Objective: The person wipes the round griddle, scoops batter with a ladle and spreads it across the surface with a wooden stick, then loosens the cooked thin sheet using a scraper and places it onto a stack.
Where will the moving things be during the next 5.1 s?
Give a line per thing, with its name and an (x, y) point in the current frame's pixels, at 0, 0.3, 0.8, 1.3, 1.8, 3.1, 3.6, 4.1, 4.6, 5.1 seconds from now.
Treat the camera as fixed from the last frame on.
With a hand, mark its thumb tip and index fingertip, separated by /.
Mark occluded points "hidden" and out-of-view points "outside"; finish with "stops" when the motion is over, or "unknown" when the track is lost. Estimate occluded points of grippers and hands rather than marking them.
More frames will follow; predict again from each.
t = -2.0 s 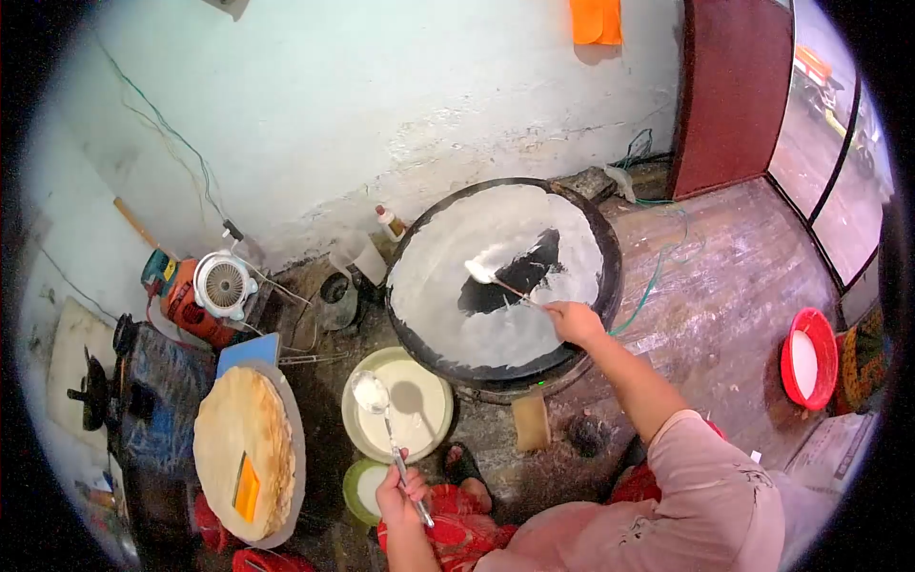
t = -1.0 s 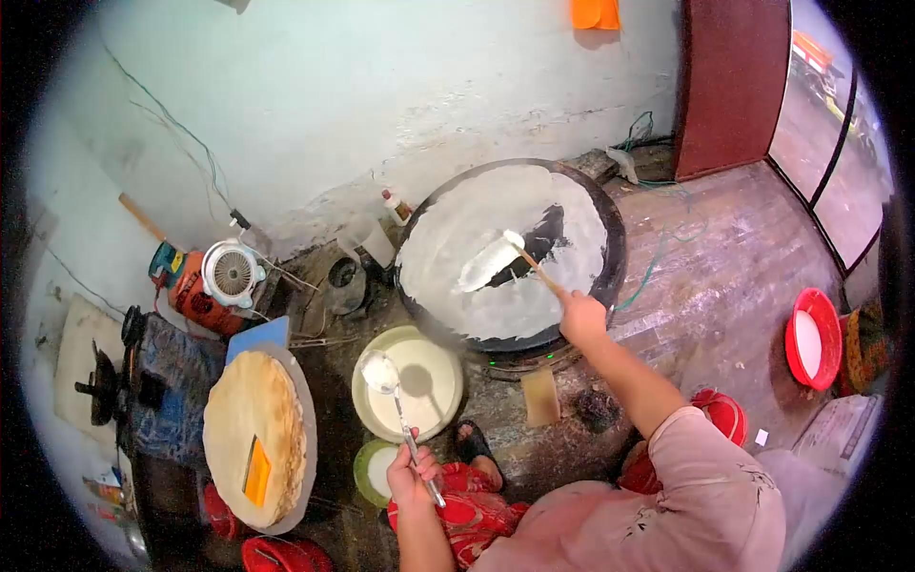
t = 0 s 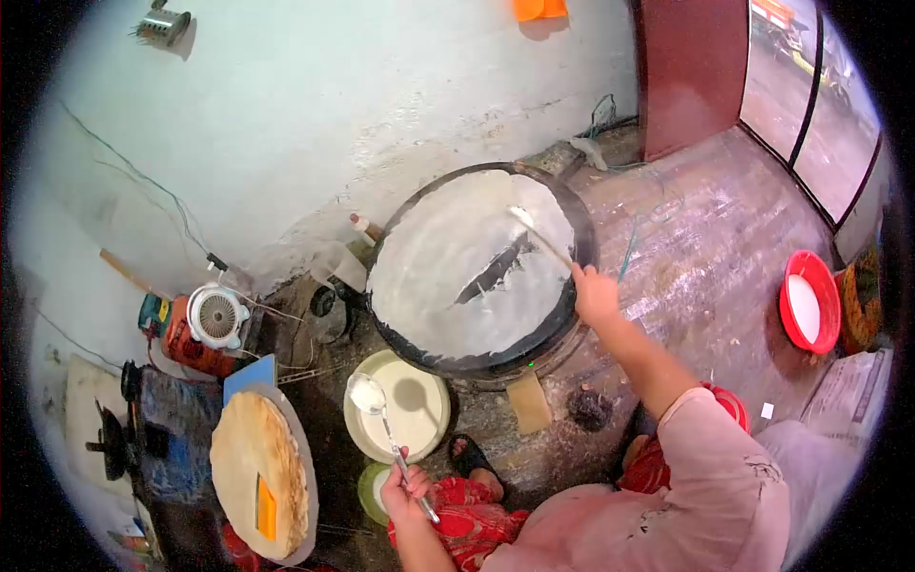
wooden spreading stick: (559, 256) (575, 246) (586, 256) (534, 306) (537, 325) (522, 317) (472, 399) (562, 353) (566, 340) (560, 339)
metal ladle: (390, 440) (389, 438) (393, 439) (401, 438) (406, 435) (396, 352) (378, 437) (409, 445) stops
left hand: (392, 463)/(402, 449) (394, 460)/(404, 447) (396, 460)/(406, 446) (401, 461)/(412, 448) (402, 476)/(412, 461) (380, 406)/(400, 376) (364, 453)/(379, 450) (339, 440)/(350, 429) (414, 411)/(426, 402) (417, 412)/(429, 403)
right hand: (581, 289)/(575, 273) (592, 268)/(589, 257) (605, 274)/(601, 268) (568, 322)/(562, 314) (557, 341)/(553, 332) (532, 347)/(533, 333) (527, 427)/(523, 414) (578, 399)/(579, 366) (584, 364)/(580, 345) (577, 359)/(571, 346)

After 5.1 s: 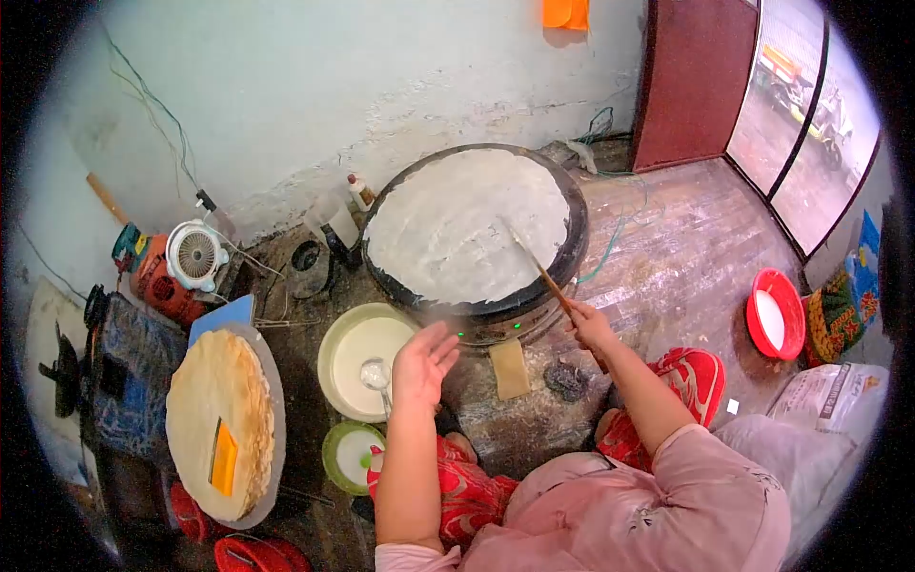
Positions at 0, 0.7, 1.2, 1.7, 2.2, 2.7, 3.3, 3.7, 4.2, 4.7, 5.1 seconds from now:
wooden spreading stick: (556, 292) (509, 277) (555, 259) (584, 295) (538, 289) (350, 353) (280, 442) (280, 450) (285, 447) (281, 439) (285, 450)
green plastic brush: (366, 460) (366, 460) (366, 460) (366, 460) (366, 460) (379, 466) (388, 469) (392, 471) (387, 473) (358, 474) (367, 467)
left hand: (429, 329)/(439, 325) (429, 331)/(438, 326) (432, 333)/(440, 329) (433, 336)/(440, 329) (443, 343)/(451, 337) (299, 397)/(306, 375) (411, 492)/(409, 496) (400, 491)/(409, 493) (399, 489)/(401, 493) (372, 501)/(376, 508) (387, 486)/(392, 485)
right hand: (571, 311)/(565, 299) (538, 301)/(532, 288) (573, 283)/(566, 270) (598, 322)/(592, 310) (561, 338)/(564, 300) (485, 366)/(476, 344) (392, 420)/(391, 414) (387, 425)/(385, 422) (390, 420)/(383, 419) (393, 415)/(385, 416) (400, 424)/(394, 424)

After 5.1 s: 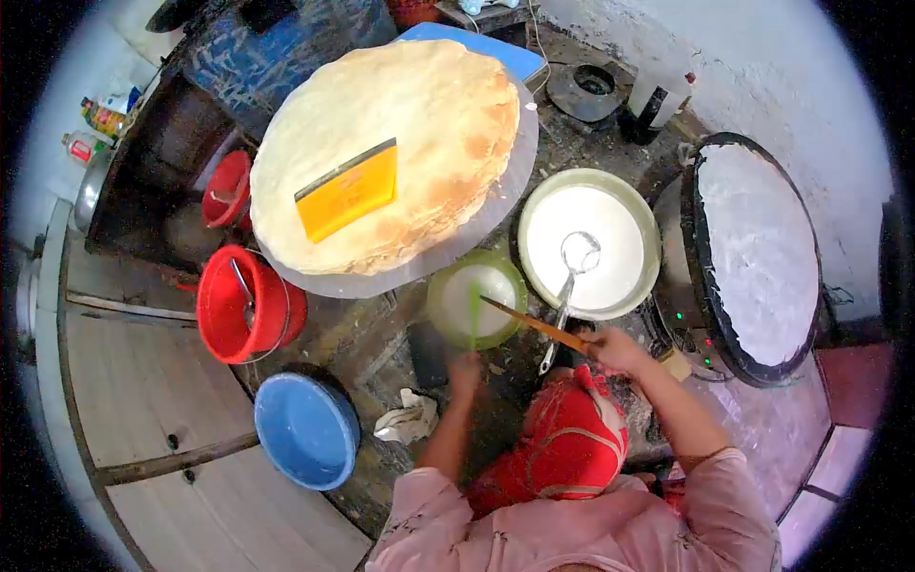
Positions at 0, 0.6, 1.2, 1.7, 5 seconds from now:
wooden spreading stick: (538, 326) (635, 278) (653, 293) stops
orange scraper: (346, 192) (346, 192) (358, 180) (682, 333) hidden
left hand: (476, 354)/(479, 355) (465, 325)/(451, 293) (348, 220)/(329, 216) (663, 376)/(665, 371) unknown
right hand: (589, 349)/(578, 337) (633, 327)/(643, 306) (640, 398)/(640, 392) (739, 433)/(781, 404) unknown

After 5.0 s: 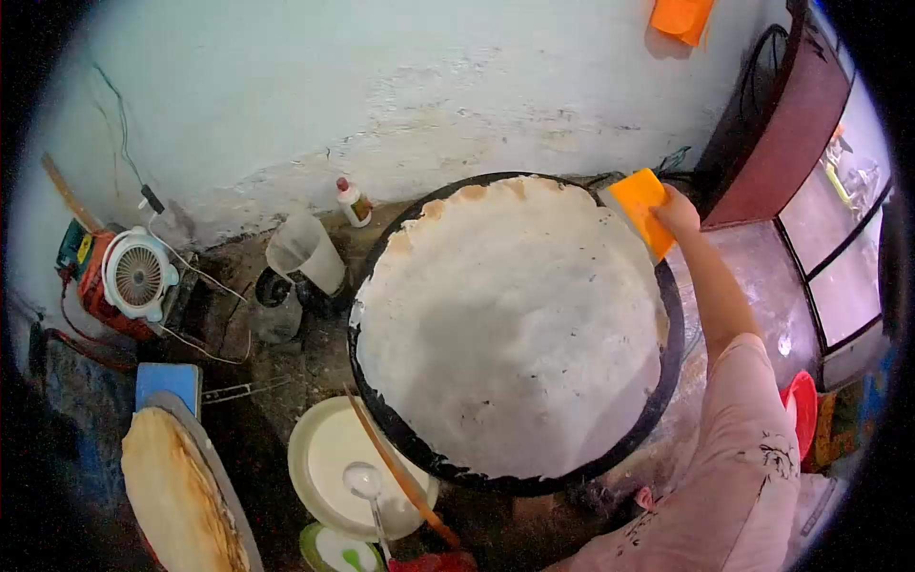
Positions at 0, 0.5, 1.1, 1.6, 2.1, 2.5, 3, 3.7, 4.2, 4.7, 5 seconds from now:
orange scraper: hidden hidden (373, 469) (601, 390) (694, 373) outside (464, 532) (393, 422) (571, 533) (520, 475) (454, 477)
thin round pancake sheet: (510, 326) (510, 326) (510, 326) (510, 326) (510, 326) (510, 326) (510, 326) (510, 326) (510, 326) (516, 295) (515, 281)

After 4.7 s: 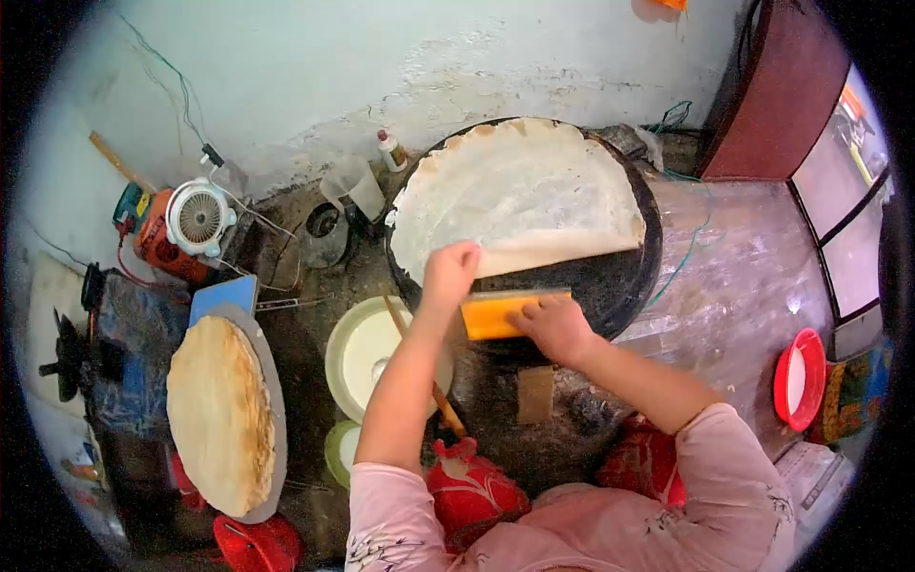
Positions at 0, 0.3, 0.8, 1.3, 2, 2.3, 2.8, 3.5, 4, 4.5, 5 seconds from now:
orange scraper: (503, 315) (452, 313) (484, 245) (545, 360) (563, 282) (612, 358) (597, 380) (387, 240) (116, 436) (314, 451) (251, 421)
thin round pancake sheet: (516, 204) (515, 193) (521, 182) (519, 214) (522, 177) (514, 246) (486, 270) (354, 309) (132, 349) (216, 426) (213, 429)
left hand: (477, 254)/(474, 250) (463, 209)/(459, 207) (477, 166)/(474, 164) (497, 292)/(502, 279) (447, 205)/(453, 191) (486, 371)/(488, 348) (388, 320)/(390, 322) (204, 346)/(204, 345) (88, 464)/(78, 456) (225, 506)/(220, 498) (230, 514)/(218, 500)
right hand: (530, 333)/(515, 323) (463, 322)/(462, 318) (442, 264)/(442, 262) (580, 372)/(562, 357) (602, 299)/(590, 282) (645, 380)/(637, 349) (604, 321)/(598, 295) (335, 168)/(340, 152) (62, 348)/(45, 343) (274, 406)/(263, 390) (254, 410)/(253, 402)

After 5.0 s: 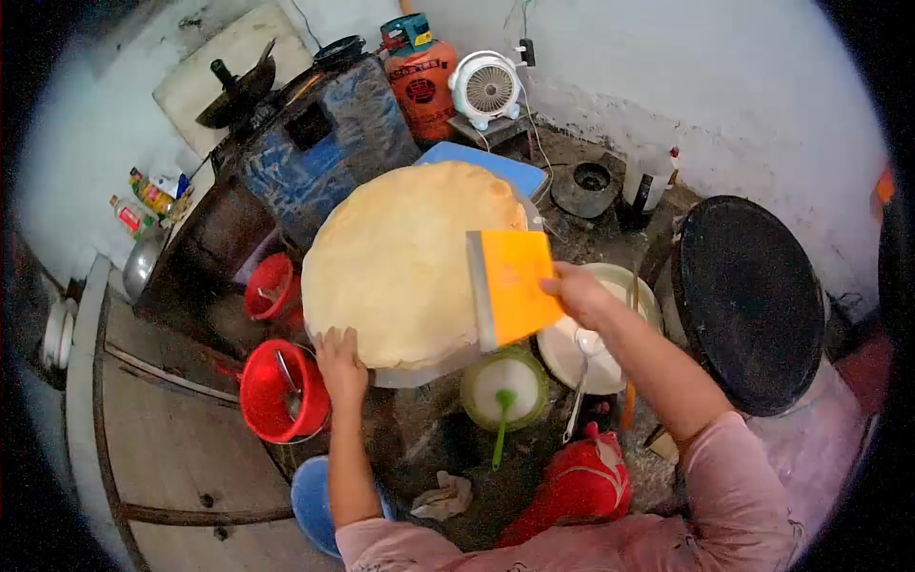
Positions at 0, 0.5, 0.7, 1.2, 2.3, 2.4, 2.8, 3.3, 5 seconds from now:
wooden spreading stick: (631, 389) (631, 389) (631, 389) (631, 389) (671, 320) (726, 302) (782, 332) (656, 387) (732, 358)
metal ladle: (580, 382) (580, 382) (580, 382) (580, 382) (580, 382) (580, 382) (580, 382) (580, 382) (582, 331)
orange scraper: (512, 287) (474, 286) stops
green plastic brush: (502, 425) (502, 425) (502, 425) (502, 425) (508, 420) (508, 419) (512, 418) (498, 416) (514, 395)
left hand: (354, 358)/(356, 334) (463, 453)/(468, 441) (485, 466)/(491, 455) (495, 472)/(501, 462) (527, 474)/(532, 462) (528, 472)/(534, 461) (540, 469)/(547, 456) (511, 453)/(499, 436) (575, 369)/(569, 371)
right hand: (540, 281)/(532, 273) (605, 383)/(610, 368) (659, 421)/(681, 396) (685, 420)/(701, 395) (665, 386)/(667, 376) (714, 379)/(719, 355) (771, 393)/(777, 370) (669, 409)/(658, 391) (727, 449)/(730, 448)

